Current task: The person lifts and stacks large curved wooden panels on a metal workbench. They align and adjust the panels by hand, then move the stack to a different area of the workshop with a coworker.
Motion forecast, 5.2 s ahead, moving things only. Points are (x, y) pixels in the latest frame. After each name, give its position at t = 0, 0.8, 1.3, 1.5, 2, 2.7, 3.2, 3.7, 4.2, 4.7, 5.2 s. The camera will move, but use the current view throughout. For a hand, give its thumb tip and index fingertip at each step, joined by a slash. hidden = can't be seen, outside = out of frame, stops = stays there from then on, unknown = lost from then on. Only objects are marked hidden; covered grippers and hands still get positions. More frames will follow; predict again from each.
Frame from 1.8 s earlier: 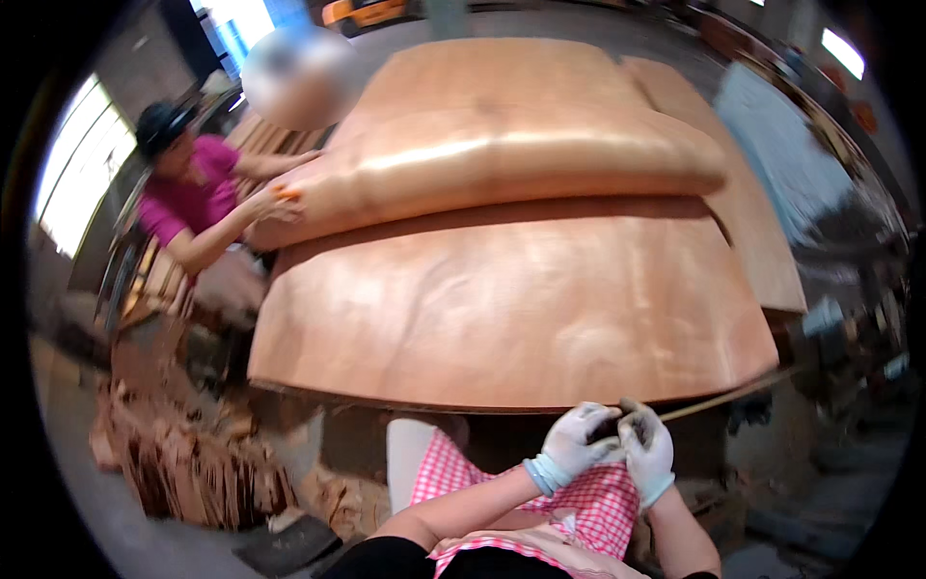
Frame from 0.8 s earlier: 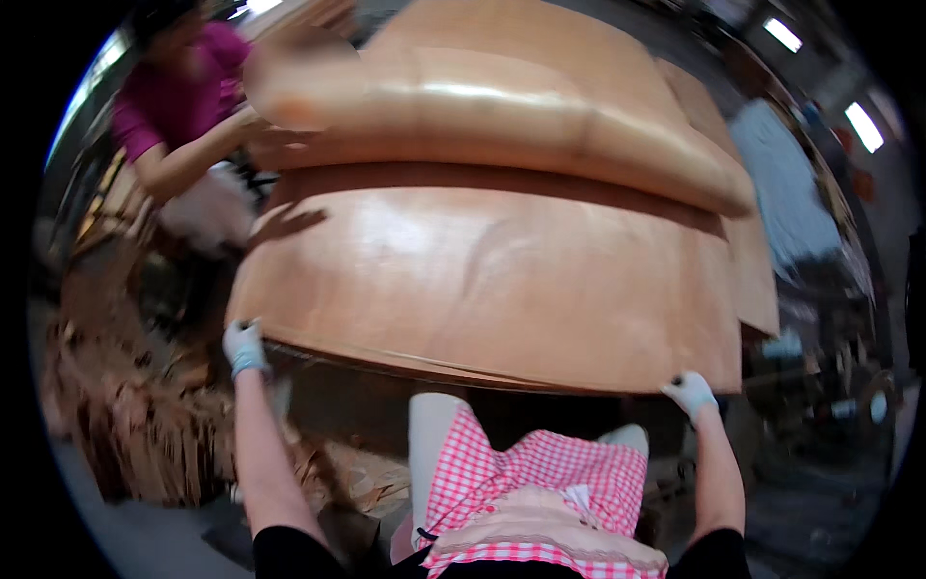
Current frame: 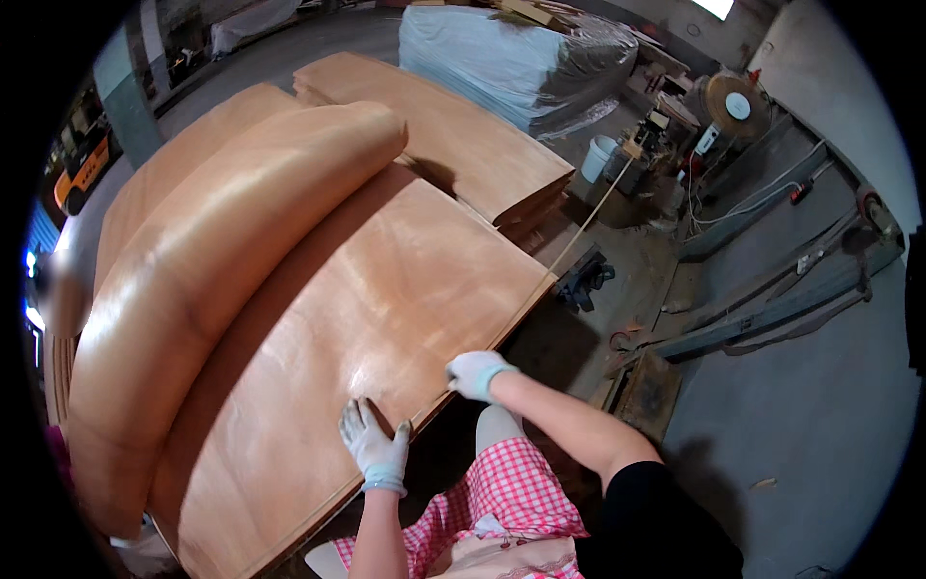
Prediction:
thin brown paper tape strip: (485, 352) (579, 268) (450, 435) (406, 474) (300, 535) (394, 446) (461, 374) (604, 265) (487, 390) (301, 528) (312, 516)
left hand: (406, 426)/(359, 400) (430, 444)/(415, 432) (400, 501)/(389, 489) (357, 516)/(351, 513) outside (278, 508)/(260, 502) (401, 425)/(349, 401) (404, 430)/(358, 407) (440, 465)/(424, 450) (243, 569)/(240, 567) outside
right hand: (454, 384)/(460, 376) (537, 313)/(538, 306) (388, 508)/(384, 502) (358, 520)/(351, 506) (470, 363)/(476, 355) (447, 395)/(459, 378) (477, 357)/(477, 352) (556, 287)/(560, 283) (428, 469)/(430, 462) (423, 412)/(427, 408) (448, 387)/(463, 364)

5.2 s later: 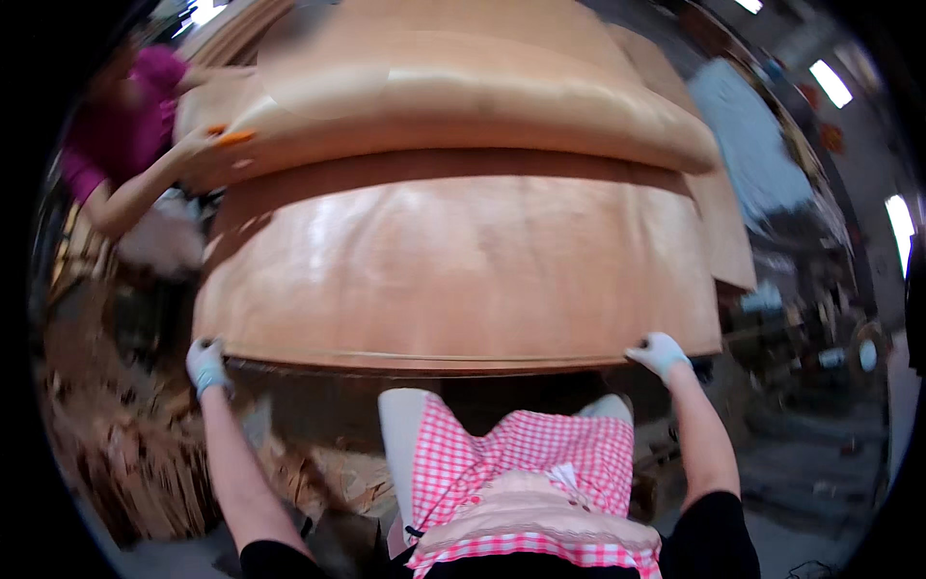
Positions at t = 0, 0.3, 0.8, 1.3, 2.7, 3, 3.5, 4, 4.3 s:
thin brown paper tape strip: (427, 358) (506, 359) (636, 351) (640, 358) (411, 359) (462, 361) (606, 353) (635, 356) (734, 360)
left hand: (211, 343)/(209, 343) (348, 317)/(324, 297) (565, 353)/(555, 308) (559, 358)/(551, 312) (212, 339)/(211, 344) (216, 324)/(196, 321) (574, 356)/(561, 304) (561, 361)/(544, 301) (592, 394)/(586, 370)
right hand: (620, 354)/(635, 348) (612, 358)/(626, 355) (659, 352)/(654, 349) (696, 350)/(695, 352) (638, 353)/(647, 350) (624, 355)/(635, 353) (615, 353)/(615, 351) (694, 350)/(694, 351) (689, 361)/(689, 359)

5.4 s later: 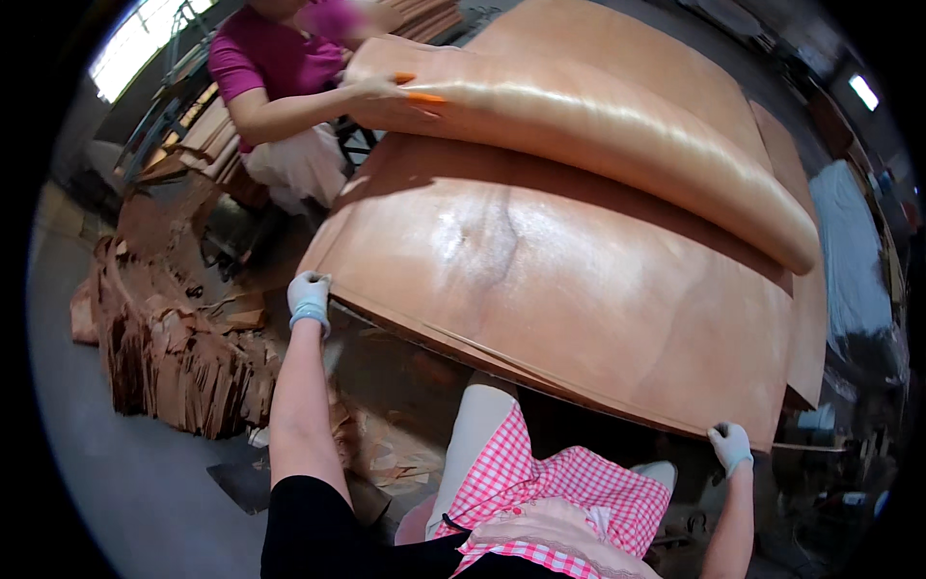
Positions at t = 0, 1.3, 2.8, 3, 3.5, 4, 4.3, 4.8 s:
thin brown paper tape strip: (506, 365) (705, 427) (505, 359) (512, 362) (659, 409) (701, 426) (768, 467) (747, 462)
left hand: (327, 278)/(323, 281) (625, 401)/(634, 349) (327, 273)/(320, 274) (319, 273)/(315, 269) (638, 391)/(636, 344) (633, 401)/(635, 354) (633, 404)/(635, 357) (678, 464)/(685, 449)
right hand: (711, 432)/(715, 432) (753, 441)/(751, 437) (711, 427)/(715, 427) (692, 425)/(703, 423) (671, 416)/(678, 415) (750, 443)/(750, 439) (750, 446)/(749, 449) (676, 461)/(674, 456)

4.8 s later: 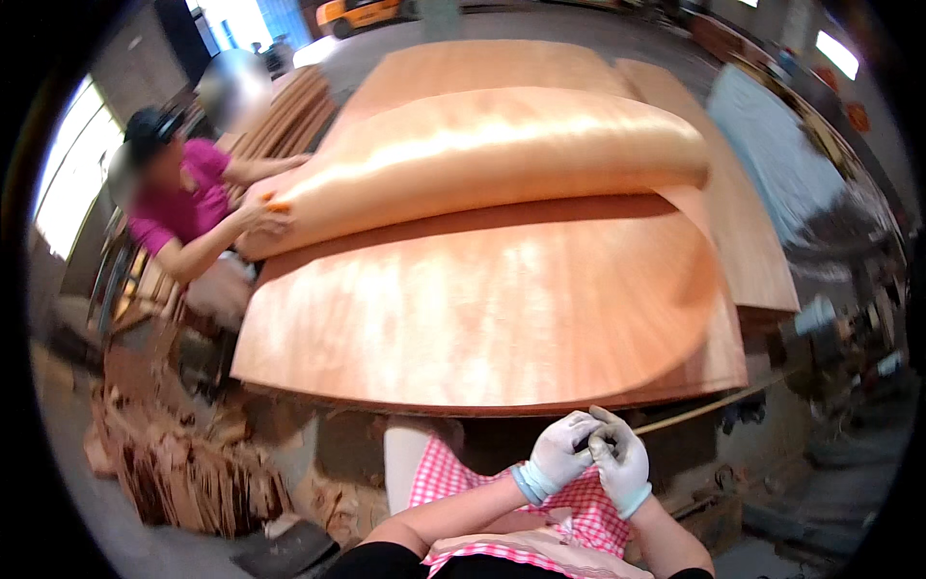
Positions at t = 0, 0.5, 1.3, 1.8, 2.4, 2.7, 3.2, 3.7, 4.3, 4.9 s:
thin brown paper tape strip: (687, 414) (424, 397) (517, 405) (633, 393) (775, 383) (704, 403) (455, 404) (417, 398) (583, 400) (647, 396)
left hand: (601, 445)/(603, 427) (308, 382)/(306, 383) (350, 355)/(333, 339) (565, 396)/(545, 346) (569, 394)/(557, 361) (616, 444)/(615, 423) (354, 390)/(351, 388) (266, 373)/(264, 374) (557, 392)/(535, 350) (548, 400)/(531, 352)
right hand: (592, 442)/(592, 438) (622, 399)/(624, 399) (619, 400)/(636, 397) (666, 393)/(667, 390) (728, 386)/(730, 389) (615, 431)/(617, 427) (600, 414)/(601, 415) (635, 396)/(649, 394) (600, 400)/(616, 400) (727, 381)/(729, 380)

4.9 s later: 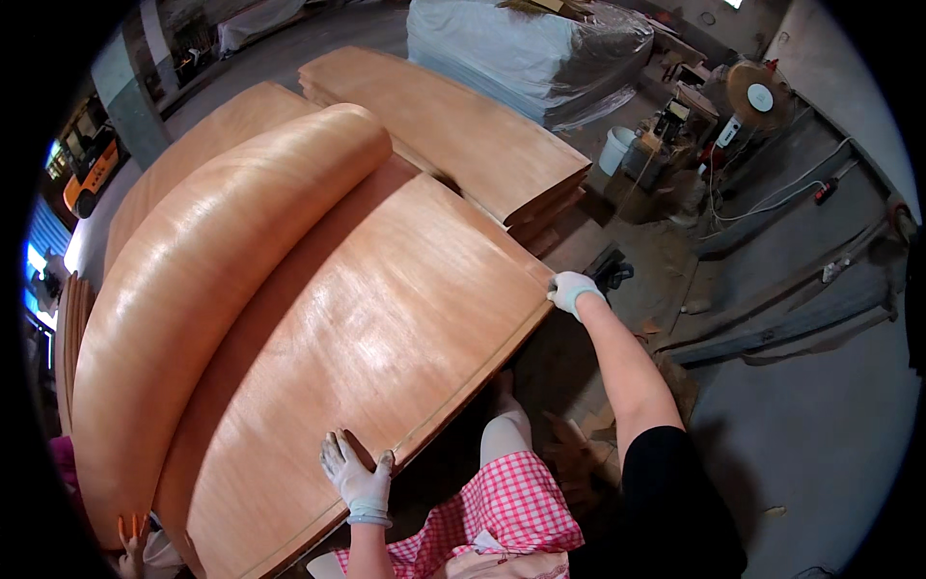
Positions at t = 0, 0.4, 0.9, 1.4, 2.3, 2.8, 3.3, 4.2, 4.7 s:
thin brown paper tape strip: (470, 379) (566, 293) outside (249, 575) (391, 451) (474, 380) (502, 384) outside (257, 565)
left hand: (385, 457)/(335, 432) (403, 459)/(383, 445) (358, 518)/(357, 522) outside (404, 438)/(354, 414) (397, 450)/(342, 424) (460, 468)/(437, 450) outside outside
right hand: (550, 292)/(553, 288) (522, 335)/(528, 330) (374, 524)/(361, 492) (472, 374)/(478, 366) (433, 415)/(445, 400) (550, 294)/(553, 289) (491, 408)/(489, 405) (466, 380)/(472, 372) (450, 404)/(465, 386)

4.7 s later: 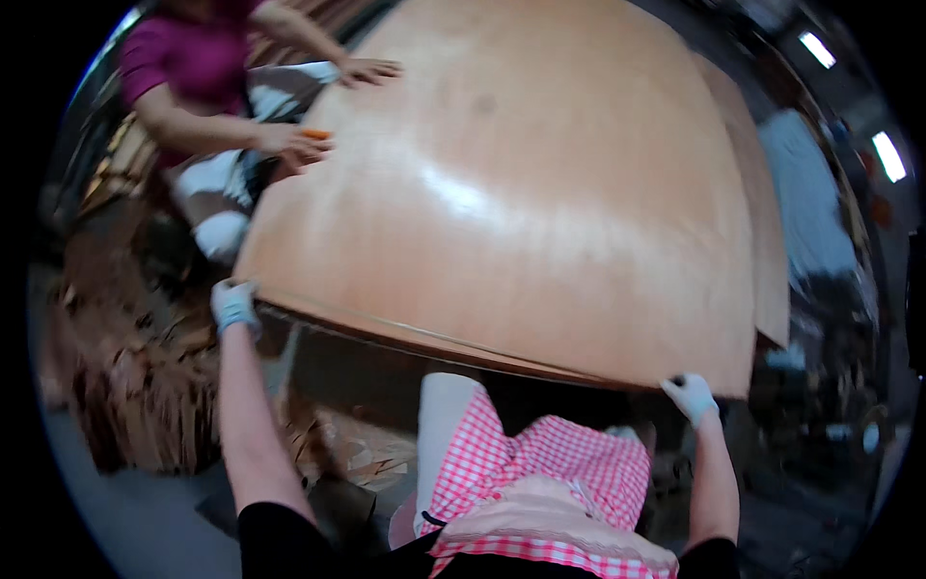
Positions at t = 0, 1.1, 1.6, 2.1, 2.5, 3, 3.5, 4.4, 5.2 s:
thin brown paper tape strip: (456, 345) (628, 367) (601, 366) (468, 341) stops
left hand: (254, 277)/(244, 276) (603, 366)/(601, 312) (583, 365)/(585, 310) (579, 364)/(581, 312) unknown
right hand: (662, 384)/(669, 383) (625, 372)/(630, 371) (728, 393)/(726, 389) (714, 399)/(719, 392) (677, 404)/(681, 381) (681, 358)/(702, 341) (623, 341)/(647, 314) (622, 346)/(637, 318) (623, 348)/(638, 321)

